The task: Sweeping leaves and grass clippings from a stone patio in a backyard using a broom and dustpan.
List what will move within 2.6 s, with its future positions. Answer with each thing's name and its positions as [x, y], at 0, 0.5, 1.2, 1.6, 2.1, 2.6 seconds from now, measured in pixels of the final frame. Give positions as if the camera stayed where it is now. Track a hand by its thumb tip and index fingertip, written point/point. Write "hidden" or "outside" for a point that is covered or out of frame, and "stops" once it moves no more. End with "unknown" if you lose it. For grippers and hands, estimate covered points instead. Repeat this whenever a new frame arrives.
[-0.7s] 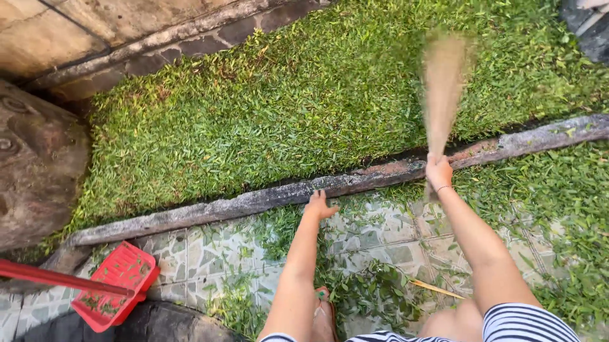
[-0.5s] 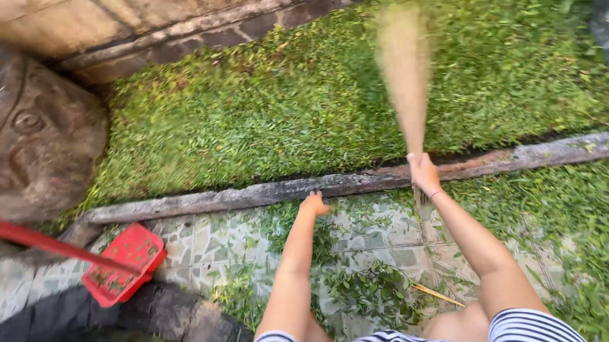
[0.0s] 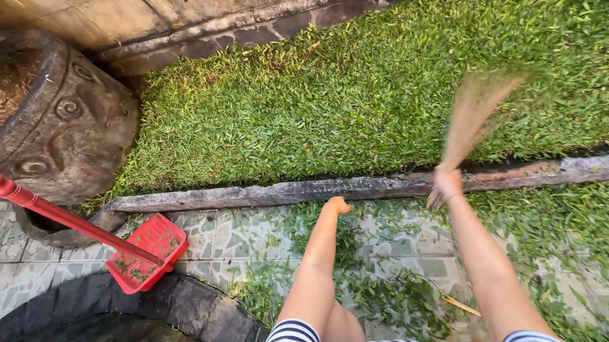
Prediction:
straw hand broom: [466, 135] [475, 104] [526, 115] [445, 95] [432, 112] [512, 54]
left hand: [356, 208]/[345, 201] [355, 205]/[343, 188] [351, 204]/[335, 181] [352, 204]/[334, 180] [366, 189]/[353, 165] [383, 186]/[368, 157]
right hand: [439, 164]/[438, 172] [463, 151]/[475, 158] [478, 149]/[488, 154] [461, 155]/[476, 150] [461, 156]/[472, 148] [485, 89]/[497, 94]

